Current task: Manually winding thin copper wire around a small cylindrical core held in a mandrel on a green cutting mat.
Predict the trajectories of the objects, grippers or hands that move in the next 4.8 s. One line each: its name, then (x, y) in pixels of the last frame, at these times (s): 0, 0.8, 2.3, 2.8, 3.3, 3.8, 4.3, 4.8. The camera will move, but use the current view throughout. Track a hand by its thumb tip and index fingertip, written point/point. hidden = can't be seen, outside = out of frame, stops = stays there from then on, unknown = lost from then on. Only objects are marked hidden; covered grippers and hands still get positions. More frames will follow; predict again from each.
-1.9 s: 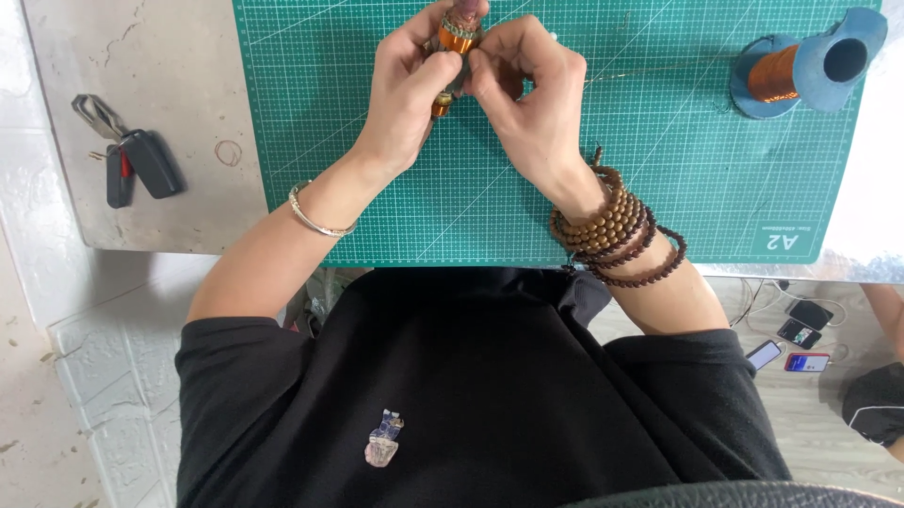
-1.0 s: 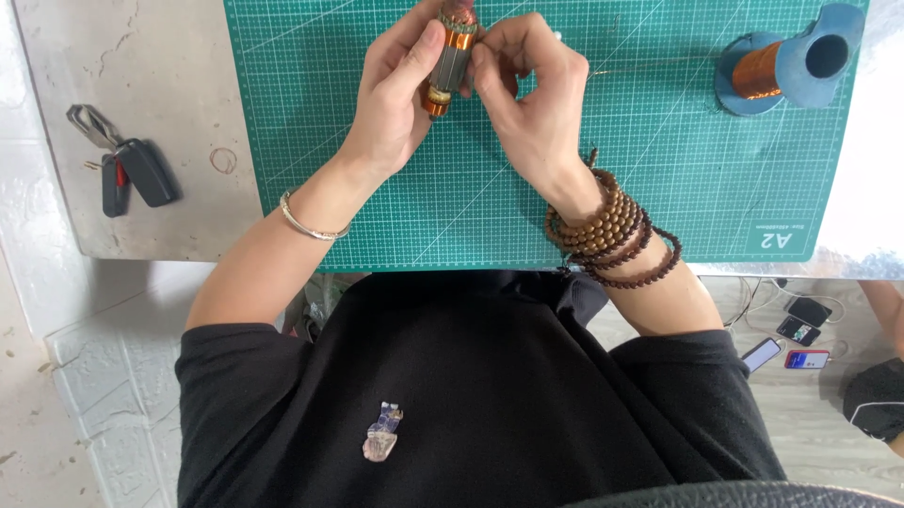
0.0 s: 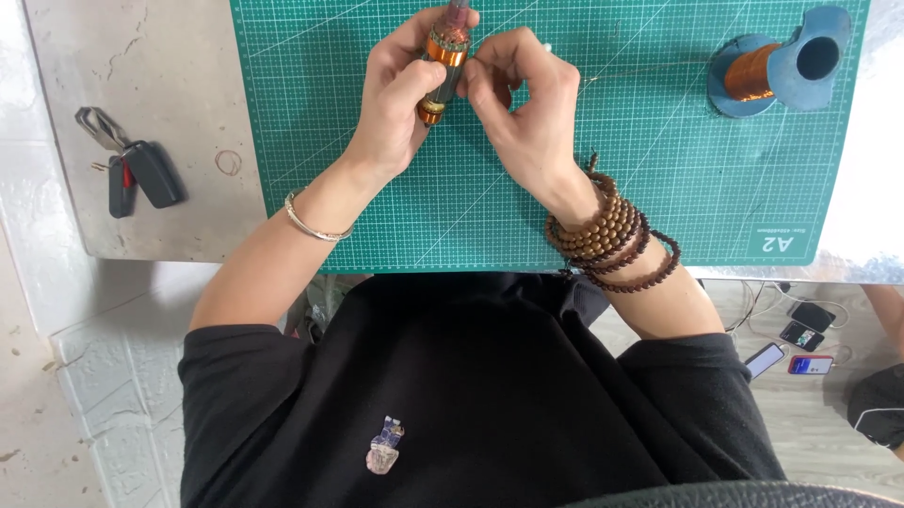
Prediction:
left hand: (446, 66)/(474, 20) (446, 31)/(486, 27) (447, 33)/(471, 42) (441, 55)/(454, 63) (450, 49)/(465, 60) (437, 28)/(468, 52) (436, 28)/(470, 26) (442, 36)/(464, 26)
right hand: (470, 63)/(476, 75) (484, 46)/(491, 61) (482, 42)/(486, 65) (475, 47)/(478, 65) (475, 50)/(480, 68) (480, 45)/(482, 64) stops

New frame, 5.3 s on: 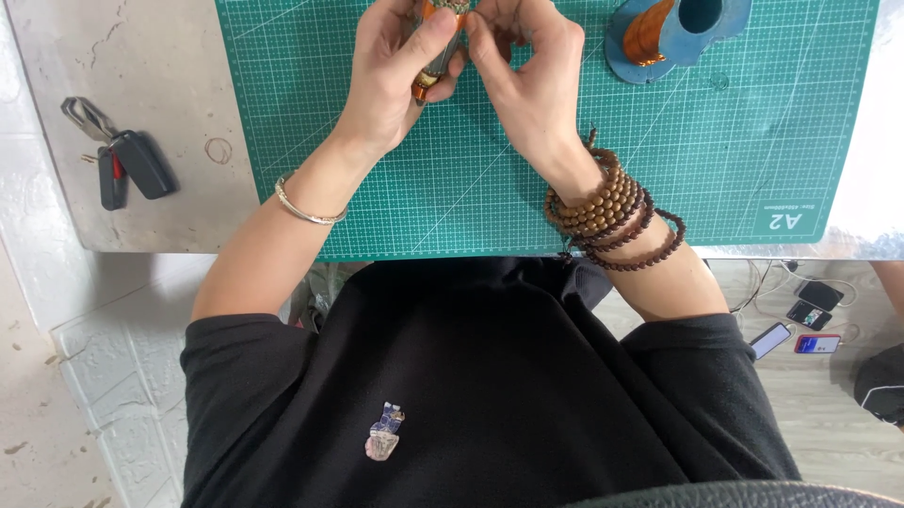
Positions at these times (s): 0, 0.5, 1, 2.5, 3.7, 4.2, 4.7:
left hand: (446, 14)/(459, 18) outside/(455, 4) (435, 6)/outside (432, 20)/outside (426, 32)/outside (437, 39)/(473, 4) (421, 4)/outside
right hand: (472, 13)/(479, 36) (472, 13)/(478, 37) (470, 13)/(474, 35) (459, 31)/(470, 52) (461, 28)/(469, 48) stops

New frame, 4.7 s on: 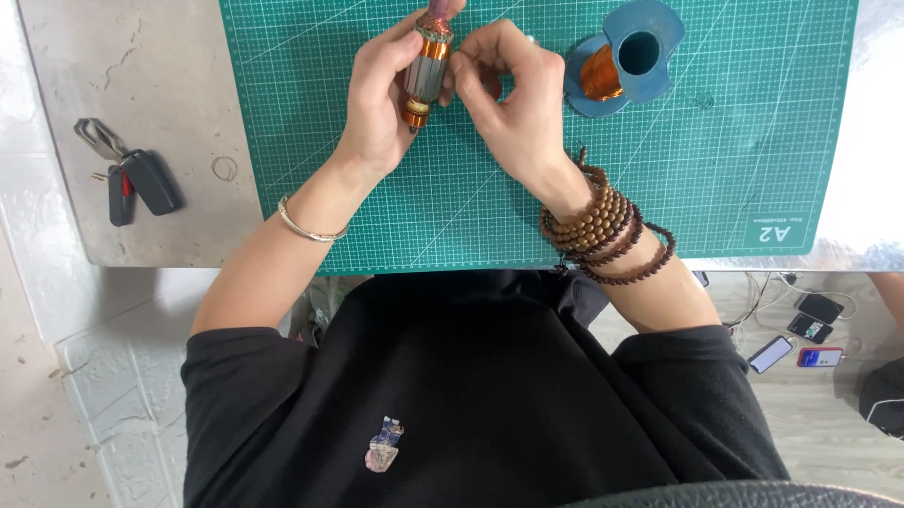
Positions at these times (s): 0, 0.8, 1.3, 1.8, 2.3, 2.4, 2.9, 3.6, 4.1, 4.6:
copper-wound cylindrical core on mandrel: (427, 71) (429, 67) (430, 67) (437, 57) (432, 65) (428, 65) (427, 68) (440, 54) (442, 60) (424, 47)
blue spool of copper wire: (614, 66) (614, 66) (614, 66) (614, 66) (614, 66) (614, 66) (614, 66) (614, 66) (614, 66) (576, 85)
left hand: (417, 36)/(465, 6) (431, 60)/(457, 21) (435, 57)/(458, 13) (442, 49)/outside (429, 61)/(467, 13) (429, 61)/(467, 21) (439, 50)/(471, 23) (457, 51)/(461, 11) (445, 44)/(465, 3) (427, 31)/outside
right hand: (455, 57)/(459, 71) (458, 55)/(464, 72) (459, 55)/(465, 70) (463, 48)/(467, 64) (456, 51)/(461, 68) (454, 54)/(460, 72) (456, 58)/(462, 76) (468, 51)/(473, 67) (464, 74)/(469, 59) (589, 77)/(609, 72)

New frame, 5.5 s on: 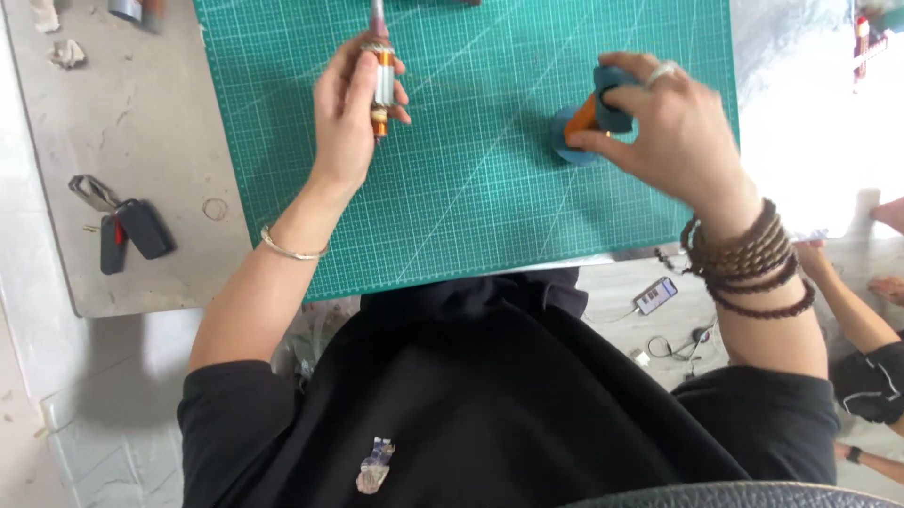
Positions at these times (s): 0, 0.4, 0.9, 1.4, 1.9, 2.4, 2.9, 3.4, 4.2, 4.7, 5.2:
copper-wound cylindrical core on mandrel: (381, 76) (379, 79) (382, 75) (366, 71) (362, 71) (391, 90) (390, 98) (390, 105) (396, 98) (391, 106) (392, 106)
blue spool of copper wire: (593, 120) (631, 73) (651, 68) (641, 70) (633, 82) (642, 73) stops
left hand: (373, 55)/(389, 32) (370, 57)/(388, 33) (374, 56)/(391, 31) (351, 48)/(373, 34) (344, 48)/(366, 34) (379, 69)/(402, 46) (381, 81)/(404, 46) (389, 101)/(409, 64) (391, 86)/(410, 87) (395, 97)/(410, 99) (393, 89)/(425, 73)
right hand: (581, 130)/(609, 106) (686, 65)/(659, 58) (692, 96)/(679, 76) (680, 93)/(674, 64) (651, 90)/(662, 75) (473, 92)/(474, 61) (405, 83)/(412, 93) (412, 97)/(422, 107) (414, 82)/(424, 94) (413, 88)/(424, 101) (415, 93)/(427, 106)

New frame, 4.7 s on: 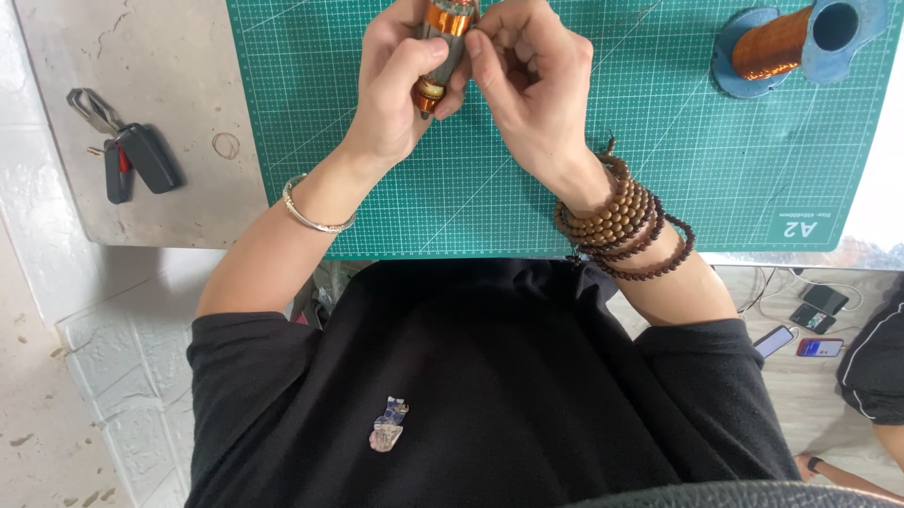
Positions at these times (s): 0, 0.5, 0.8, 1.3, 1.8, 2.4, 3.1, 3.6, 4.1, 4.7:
copper-wound cylindrical core on mandrel: (439, 52) (440, 53) (452, 36) (451, 42) (450, 43) (446, 47) (450, 27) (459, 30) stops
left hand: (447, 42)/(465, 45) (445, 30)/(490, 10) (442, 2)/outside (440, 4)/outside (445, 10)/(473, 18) (445, 34)/(449, 51) (459, 26)/outside (445, 5)/outside (467, 36)/outside (444, 7)/outside
right hand: (472, 31)/(483, 50) (473, 37)/(486, 57) (480, 27)/(492, 48) (484, 21)/(492, 43) (482, 21)/(488, 42) (476, 27)/(488, 52) (472, 32)/(482, 50) (480, 23)/(489, 39) (472, 30)/(481, 47) (488, 17)/(494, 32)

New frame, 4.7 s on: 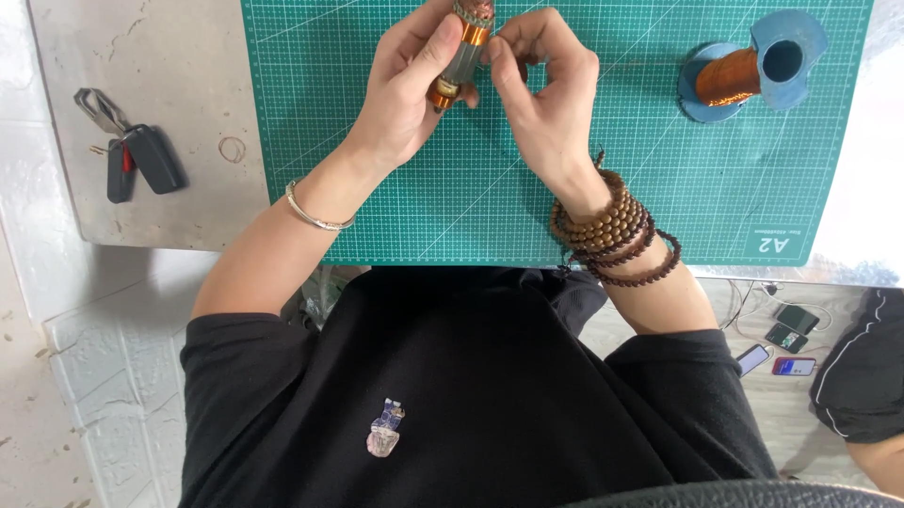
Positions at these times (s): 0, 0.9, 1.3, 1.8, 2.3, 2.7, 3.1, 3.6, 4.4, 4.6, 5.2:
left hand: (456, 28)/(491, 7) (461, 57)/(471, 53) (458, 29)/(499, 17) (452, 15)/outside (462, 33)/(498, 0) (455, 31)/(497, 8) (456, 18)/outside (454, 42)/outside (453, 15)/outside (448, 9)/outside (460, 14)/outside
right hand: (494, 39)/(499, 52) (476, 53)/(486, 71) (483, 51)/(489, 67) (487, 44)/(492, 58) (489, 44)/(493, 57) (491, 50)/(494, 62) (495, 36)/(498, 53) (490, 43)/(491, 55) (498, 36)/(500, 51) stops

